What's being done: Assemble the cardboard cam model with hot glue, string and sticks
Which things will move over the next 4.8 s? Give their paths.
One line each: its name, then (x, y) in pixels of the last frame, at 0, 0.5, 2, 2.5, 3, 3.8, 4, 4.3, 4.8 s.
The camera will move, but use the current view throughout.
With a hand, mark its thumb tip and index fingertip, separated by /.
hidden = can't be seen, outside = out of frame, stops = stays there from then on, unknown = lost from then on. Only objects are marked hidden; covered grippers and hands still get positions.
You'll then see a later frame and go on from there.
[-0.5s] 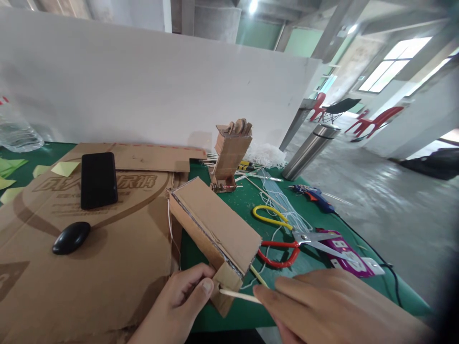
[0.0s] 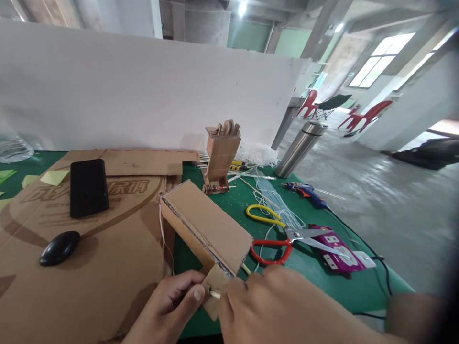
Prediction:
cardboard model with white string: (206, 237) (206, 237) (226, 234) (214, 229) stops
left hand: (208, 282)/(210, 306) (204, 294)/(212, 305) (203, 288)/(207, 293) (176, 282)/(179, 290) (180, 281)/(181, 286) unknown

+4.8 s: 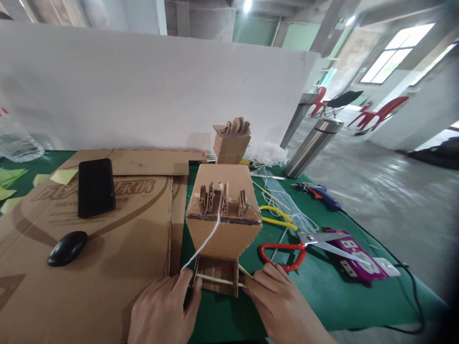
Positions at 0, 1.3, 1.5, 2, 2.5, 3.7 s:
left hand: (189, 277)/(188, 285) (189, 281)/(186, 273) (189, 281)/(187, 274) (190, 280)/(188, 276) stops
right hand: (254, 283)/(249, 300) (259, 283)/(253, 289) (260, 281)/(252, 287) (260, 282)/(254, 290) (259, 281)/(252, 288) (295, 252)/(291, 246)

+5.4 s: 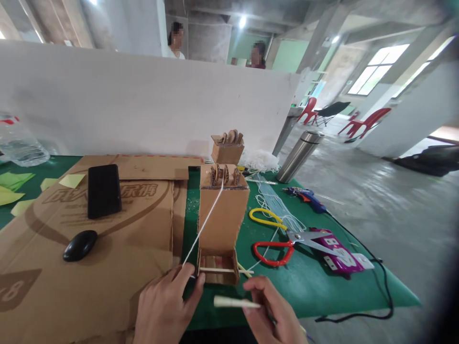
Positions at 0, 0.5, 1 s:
cardboard model with white string: (221, 222) (227, 220) (209, 240)
wooden stick: (224, 270) (232, 270) (246, 273)
wooden stick: hidden (236, 299) (250, 266)
left hand: (195, 271)/(191, 282) (211, 285)/(206, 296) (210, 281)/(207, 289)

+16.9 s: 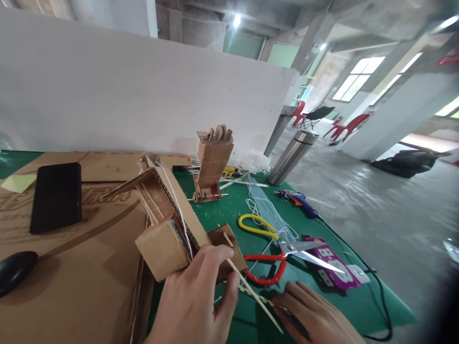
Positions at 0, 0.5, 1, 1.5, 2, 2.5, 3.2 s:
wooden stick: (255, 296) (260, 305) (259, 311) (259, 313) (260, 312) (260, 313) (257, 305)
left hand: (227, 271)/(234, 260) (226, 274)/(231, 281) (227, 278)/(235, 280) (224, 278)/(234, 280) (225, 277)/(233, 281) (225, 279)/(234, 283) (225, 277)/(235, 273)

